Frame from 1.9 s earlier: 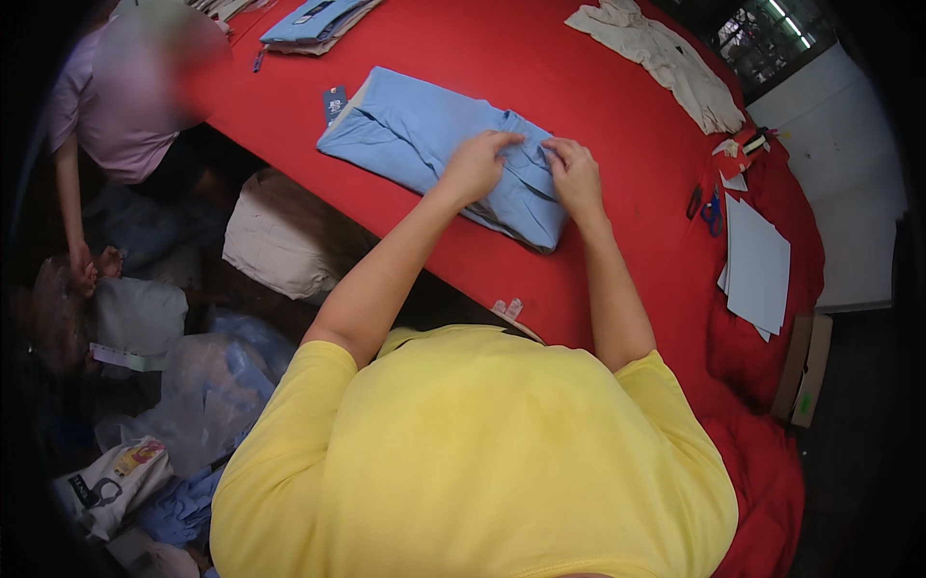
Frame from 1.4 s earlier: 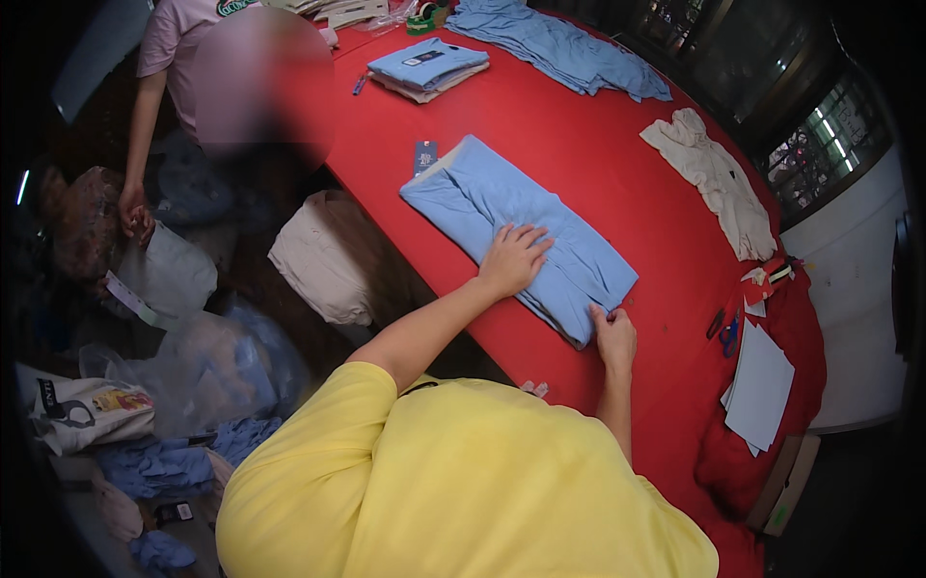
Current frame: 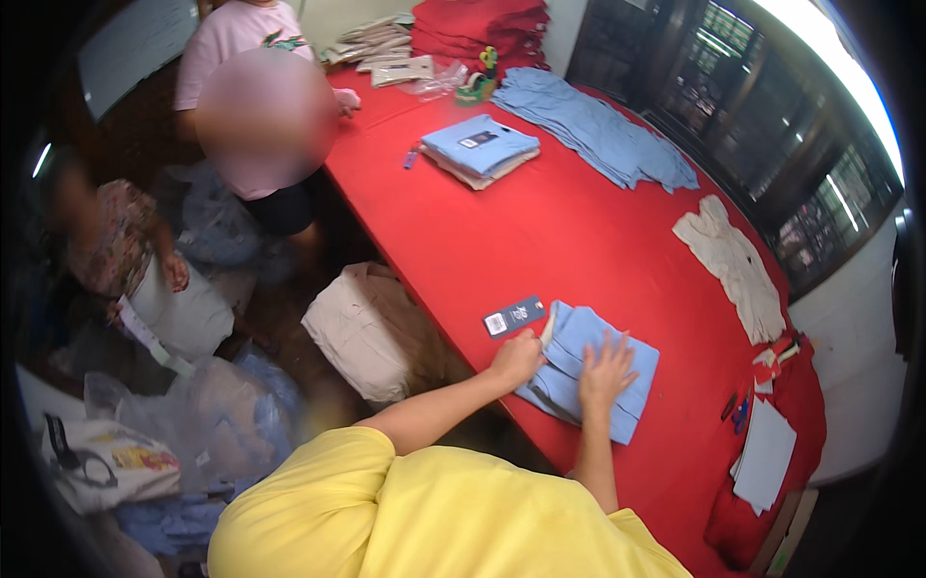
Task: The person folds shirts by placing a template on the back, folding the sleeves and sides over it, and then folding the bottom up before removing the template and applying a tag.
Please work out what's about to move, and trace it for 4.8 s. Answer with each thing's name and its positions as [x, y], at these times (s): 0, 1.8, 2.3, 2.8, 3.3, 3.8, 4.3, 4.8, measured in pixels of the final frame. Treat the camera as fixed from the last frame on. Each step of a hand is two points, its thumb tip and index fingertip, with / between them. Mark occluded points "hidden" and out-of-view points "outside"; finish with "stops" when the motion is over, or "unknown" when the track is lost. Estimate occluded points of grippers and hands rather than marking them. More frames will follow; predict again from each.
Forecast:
light blue folded shirt with tag: [590, 370] [584, 340] [592, 342] [600, 340] [594, 339] stops
left hand: [541, 360]/[532, 354] [527, 350]/[528, 335] [529, 362]/[533, 340] [532, 365]/[537, 350] [533, 365]/[531, 348] [589, 365]/[588, 330] [580, 359]/[571, 330] [534, 340]/[524, 330]
right hand: [582, 354]/[605, 338] [602, 396]/[611, 392] [606, 393]/[603, 400] [603, 392]/[604, 407] [603, 390]/[606, 403] [606, 326]/[625, 303] [591, 315]/[603, 294] [591, 407]/[588, 390]

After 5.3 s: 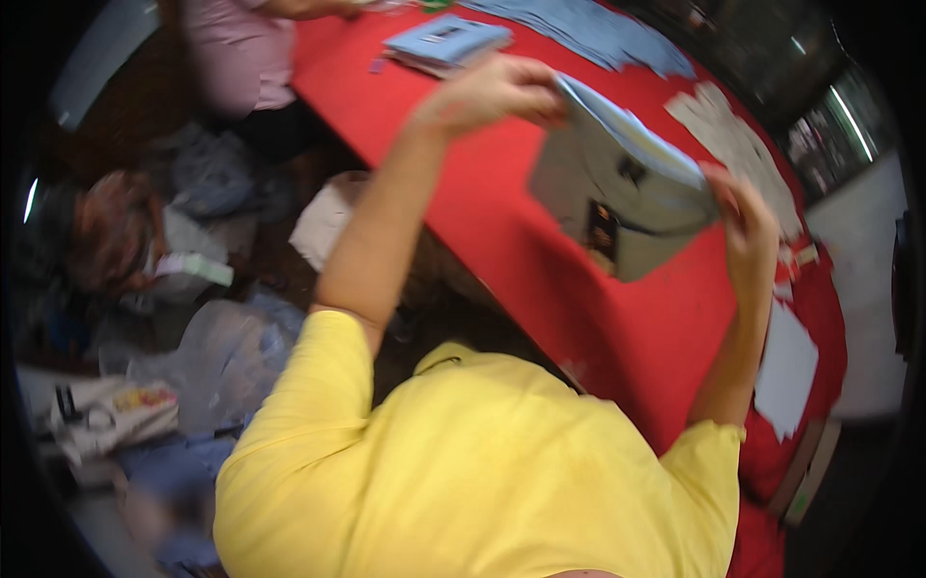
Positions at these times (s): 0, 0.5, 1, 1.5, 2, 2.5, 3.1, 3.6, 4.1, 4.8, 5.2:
light blue folded shirt with tag: [622, 181] [557, 255] [556, 250] [570, 249] [569, 253] [557, 253] [500, 150] [435, 32] [446, 63] [456, 58] [342, 43]
light blue long-sleeved shirt: [593, 32] [593, 32] [593, 32] [593, 32] [593, 32] [593, 32] [593, 32] [593, 32] [593, 32] [584, 69] [552, 215]
left hand: [553, 109]/[564, 105] [554, 173]/[558, 166] [551, 166]/[551, 154] [534, 263]/[535, 247] [515, 247]/[510, 227] [554, 181]/[558, 170] [453, 99]/[454, 68] outside [484, 55]/[481, 42] [490, 31]/[476, 27] [558, 92]/[557, 88]
right hand: [716, 208]/[701, 179] [636, 216]/[633, 212] [565, 222]/[575, 199] [568, 287]/[584, 264] [638, 275]/[644, 263] [623, 229]/[630, 228] [567, 139]/[550, 107] [473, 4]/outside [511, 47]/[513, 37] [613, 161]/[614, 164] [634, 151]/[639, 146]

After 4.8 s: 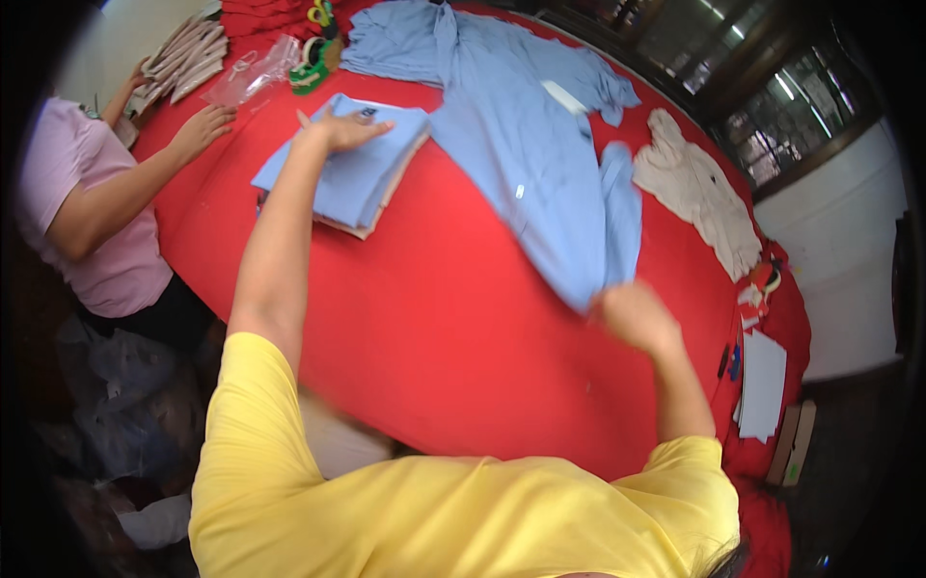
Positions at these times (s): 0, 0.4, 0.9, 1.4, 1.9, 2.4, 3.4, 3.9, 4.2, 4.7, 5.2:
light blue folded shirt with tag: [344, 159] [200, 185] stops
light blue long-sleeved shirt: [535, 166] [524, 347] [519, 379] outside [608, 365] [590, 362] [587, 380] [576, 357] [548, 338] [564, 339] [568, 339]
left hand: [392, 131]/[365, 117] [501, 199]/[495, 188] [364, 282]/[363, 264] unknown
right hand: [599, 310]/[598, 307] [607, 263]/[609, 251] [589, 318]/[590, 309] [716, 566]/[710, 572] [727, 350]/[741, 333] [665, 443]/[677, 441] [658, 461]/[674, 450] [672, 360]/[684, 343] [670, 295]/[685, 282] unknown

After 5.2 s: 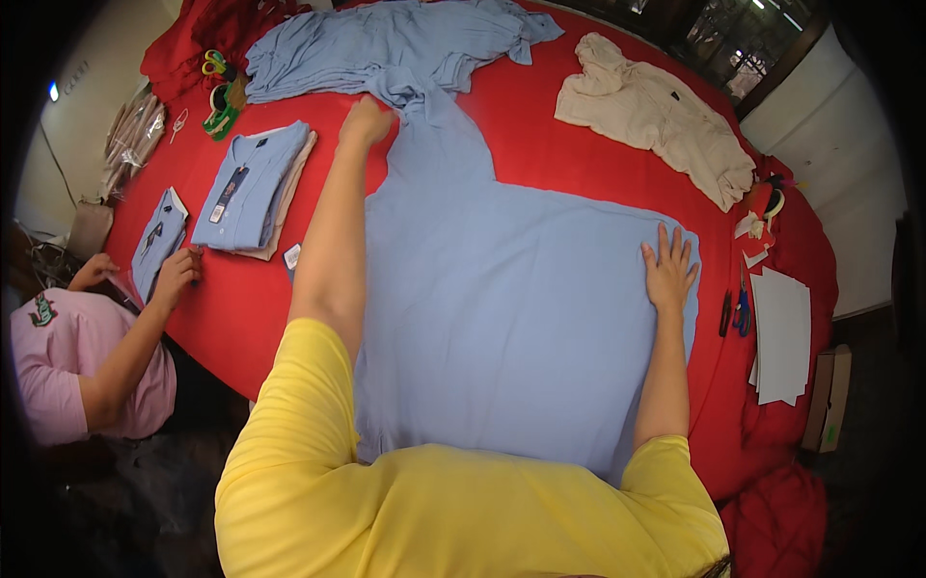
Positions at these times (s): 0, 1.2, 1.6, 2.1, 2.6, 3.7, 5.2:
light blue long-sleeved shirt: [514, 318] [494, 344] [495, 348] [506, 349] [506, 328] stops
cardboard folding template: [781, 335] [781, 335] [781, 335] [781, 335] [781, 335] [778, 328] [372, 340]
left hand: [386, 110]/[366, 109] [315, 317]/[295, 313] [314, 367]/[303, 346] [317, 338]/[303, 311] [410, 227]/[392, 193] [366, 305]/[358, 277] [400, 344]/[364, 298]
right hand: [638, 244]/[659, 223] [663, 381]/[680, 372] [638, 458]/[664, 453] [649, 443]/[676, 421] [650, 263]/[676, 249] [764, 343]/[767, 347] [396, 263]/[405, 245]

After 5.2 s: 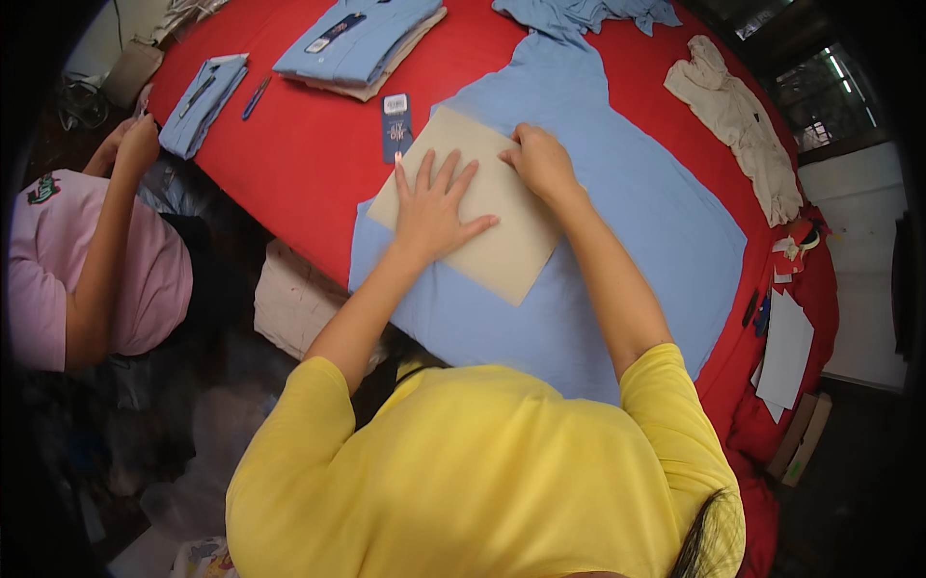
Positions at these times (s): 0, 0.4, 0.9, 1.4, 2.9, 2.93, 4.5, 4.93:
light blue long-sleeved shirt: [579, 253] [581, 244] [550, 273] [555, 295] [550, 297] [550, 298] [573, 262] [565, 251]
left hand: [492, 220]/[476, 163] [495, 216]/[476, 161] [472, 201]/[459, 155] [462, 203]/[484, 185] [445, 221]/[456, 189] [446, 220]/[457, 184] [460, 169]/[456, 151] [438, 135]/[424, 129]
right hand: [509, 148]/[522, 136] [581, 101]/[595, 87] [492, 154]/[501, 119] [657, 247]/[643, 217] [553, 367]/[560, 340] [584, 353]/[593, 321] [606, 432]/[616, 428] [716, 326]/[718, 327]

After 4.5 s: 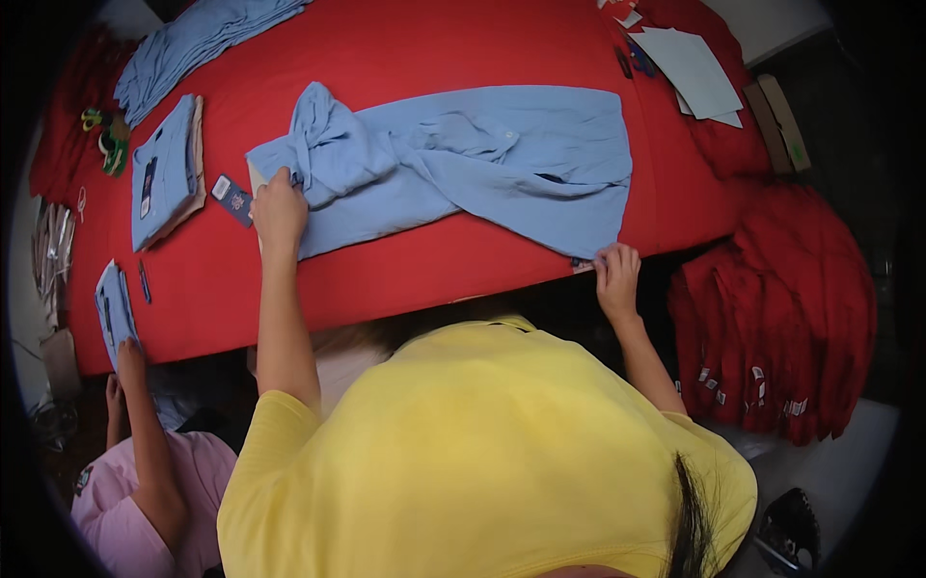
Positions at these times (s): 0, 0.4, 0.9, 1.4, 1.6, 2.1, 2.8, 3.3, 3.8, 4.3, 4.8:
light blue long-sleeved shirt: [449, 162] [442, 155] [426, 165] [400, 166] [393, 176] [404, 152] [446, 155] [422, 156] [398, 165] stops
left hand: [299, 183]/[287, 176] [267, 178]/[256, 185] [277, 169]/[266, 183] [283, 171]/[274, 183] [281, 174]/[271, 187] [281, 201]/[270, 176] [326, 173]/[337, 144] [461, 133]/[447, 113] [431, 143]/[410, 108] [515, 101]/[513, 95] [516, 92]/[509, 85]
right hand: [598, 255]/[603, 245] [606, 99]/[609, 100] [539, 77]/[546, 64] [380, 14]/[387, 2] [372, 23]/[367, 5] [411, 84]/[363, 63] [605, 151]/[620, 139] [551, 132]/[559, 115] [537, 120]/[527, 111] [523, 116]/[530, 112] [531, 139]/[534, 130]

